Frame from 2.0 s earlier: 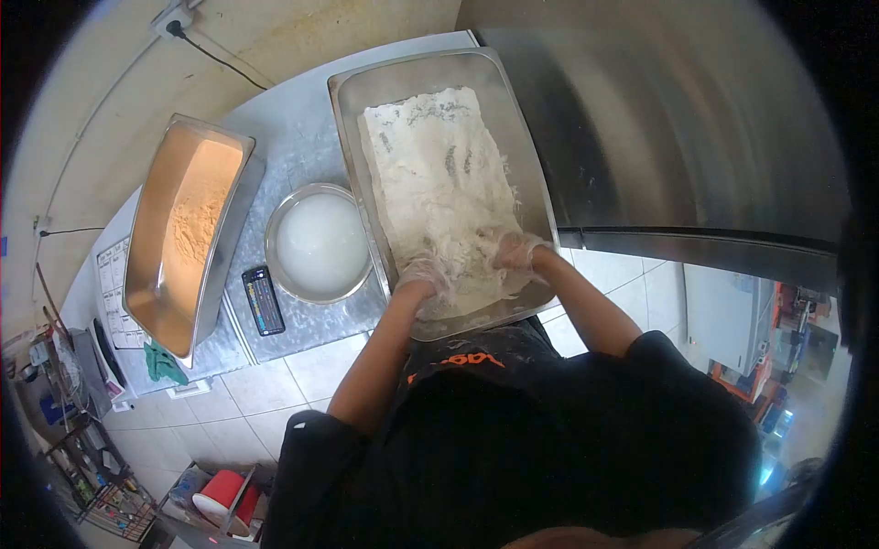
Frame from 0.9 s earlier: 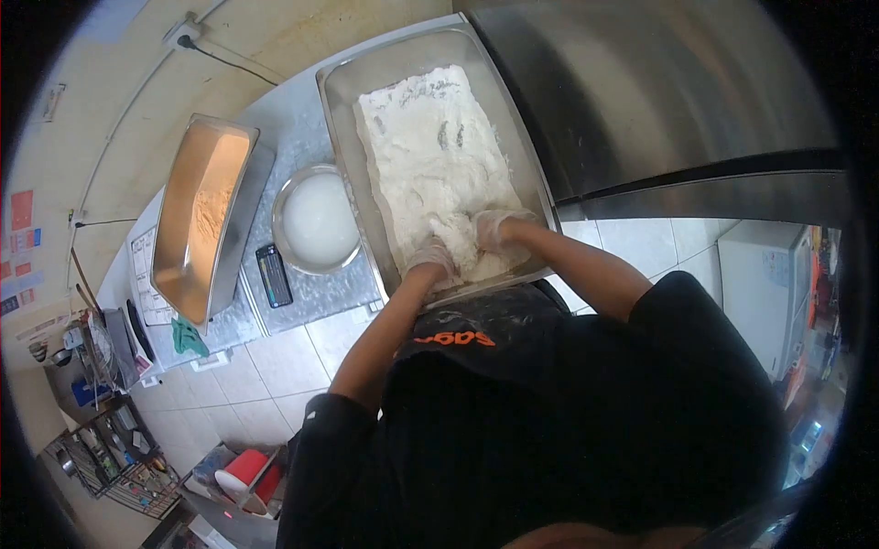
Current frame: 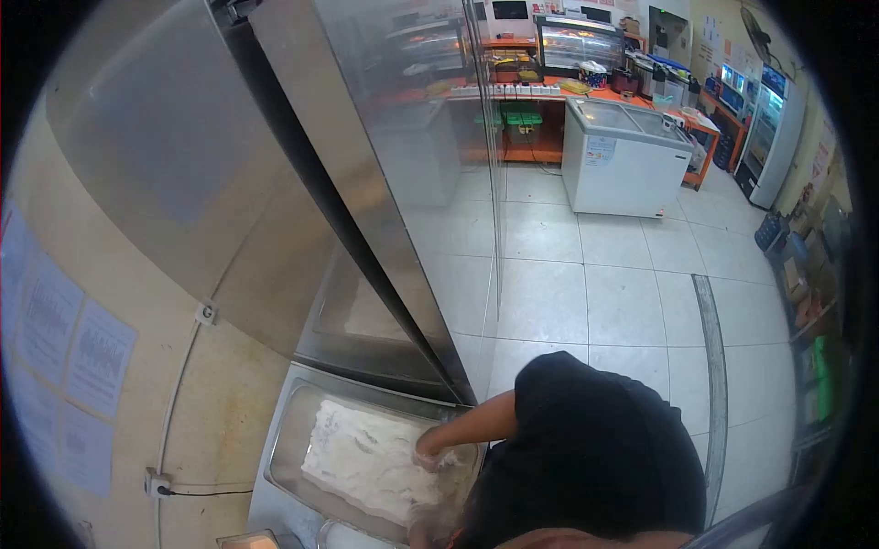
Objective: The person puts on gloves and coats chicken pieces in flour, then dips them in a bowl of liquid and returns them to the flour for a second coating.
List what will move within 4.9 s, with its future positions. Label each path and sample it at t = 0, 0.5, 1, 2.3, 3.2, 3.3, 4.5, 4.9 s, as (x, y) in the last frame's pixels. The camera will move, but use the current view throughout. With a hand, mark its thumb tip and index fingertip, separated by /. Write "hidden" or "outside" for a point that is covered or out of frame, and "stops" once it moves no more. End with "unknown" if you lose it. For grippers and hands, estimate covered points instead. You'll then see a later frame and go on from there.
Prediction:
flour-coated chicken pieces: (442, 480) (421, 484) hidden (423, 485) (413, 480) stops
left hand: (438, 492)/(422, 487) (436, 489)/(418, 483) (439, 494)/(419, 488) (440, 500)/(412, 490) (437, 500)/(427, 500) (429, 498)/(414, 498) (430, 484)/(410, 492) (420, 491)/(419, 502)

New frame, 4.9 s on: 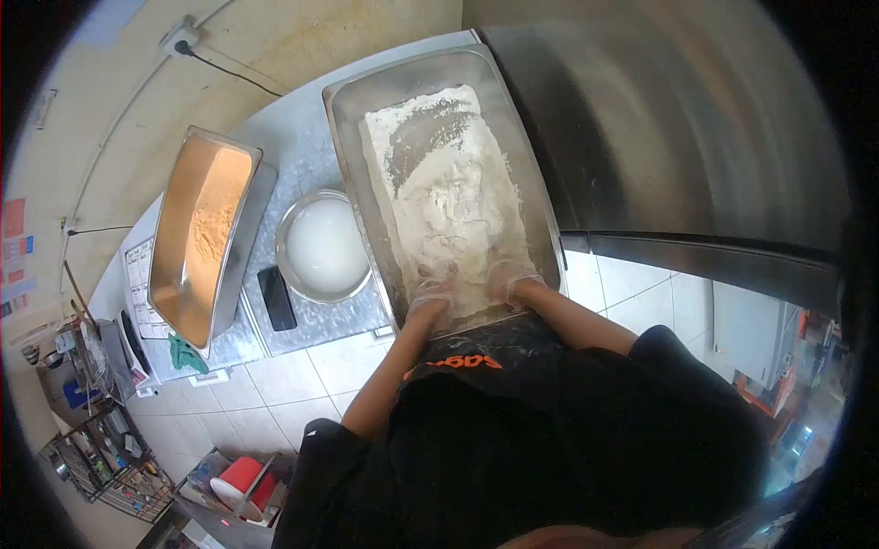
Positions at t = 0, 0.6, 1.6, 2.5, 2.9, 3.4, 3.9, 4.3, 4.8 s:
flour-coated chicken pieces: (464, 252) (464, 255) (456, 228) (460, 237) (470, 257) (467, 257) (454, 230) (458, 237) (461, 234)
left hand: (452, 266)/(430, 266) (446, 272)/(435, 268) (439, 275)/(430, 225) (451, 276)/(435, 260) (454, 293)/(450, 282) (456, 281)/(448, 274) (449, 271)/(439, 241) (454, 272)/(447, 264) (438, 303)/(441, 291)
right hand: (499, 277)/(504, 261) (477, 260)/(467, 239) (482, 251)/(476, 211) (489, 245)/(493, 228) (493, 271)/(495, 267) (495, 272)/(486, 237) (472, 238)/(464, 210) (477, 253)/(491, 229) (509, 283)/(513, 279)

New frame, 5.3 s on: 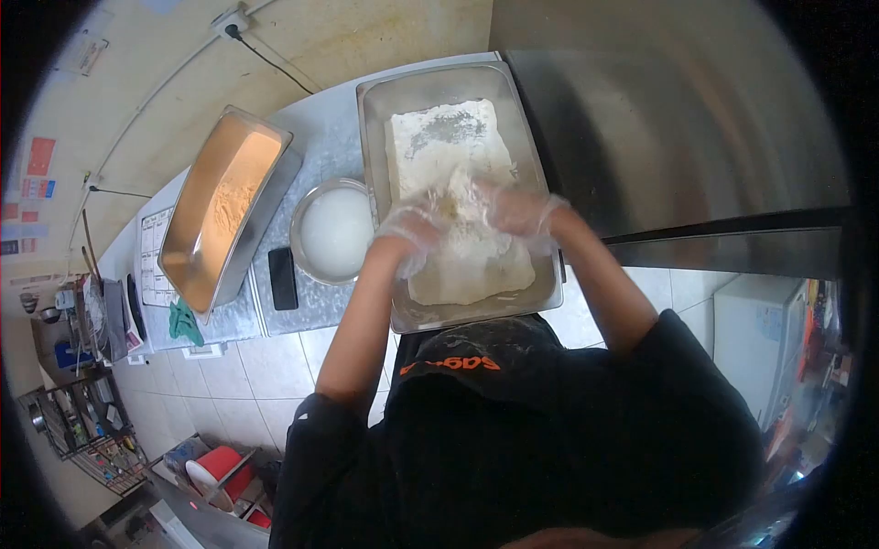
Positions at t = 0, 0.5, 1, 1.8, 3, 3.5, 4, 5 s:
flour-coated chicken pieces: (463, 200) (485, 205) (374, 370) outside hidden outside outside outside
left hand: (448, 223)/(441, 207) (459, 239)/(453, 224) (417, 452)/(406, 436) outside outside outside outside outside
right hand: (493, 217)/(476, 183) (492, 213)/(480, 200) (365, 364)/(359, 362) outside outside outside outside outside

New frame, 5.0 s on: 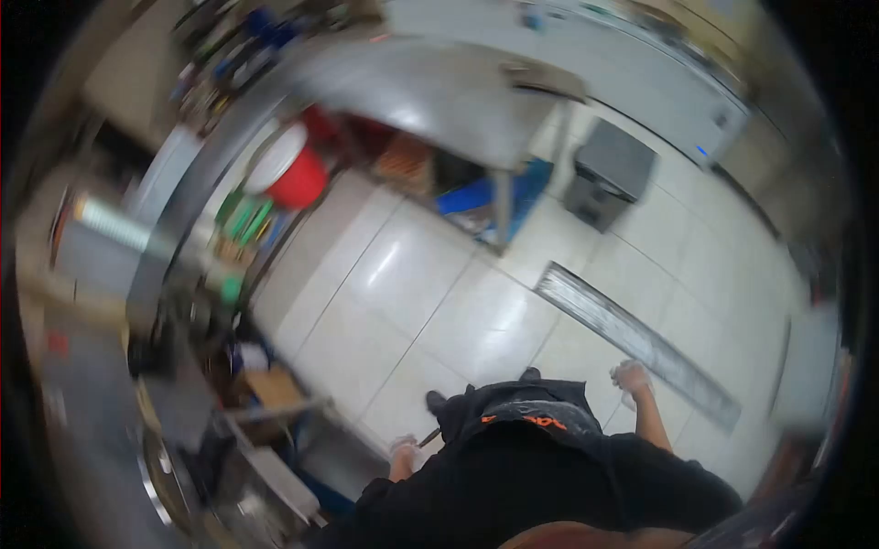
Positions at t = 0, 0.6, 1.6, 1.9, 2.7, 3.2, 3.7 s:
flour-coated chicken pieces: (621, 373) hidden (755, 125) (745, 68) (723, 79) stops
left hand: (416, 433)/(412, 437) (581, 223)/(573, 228) (703, 86)/(697, 84) (725, 47)/(723, 44) (720, 72)/(718, 73) (718, 77)/(715, 76) (720, 82)/(716, 81)
right hand: (616, 368)/(613, 375) (708, 297)/(709, 298) (756, 126)/(756, 125) (746, 67)/(745, 67) (727, 87)/(727, 87) (732, 83)/(733, 89) (734, 75)/(734, 80)

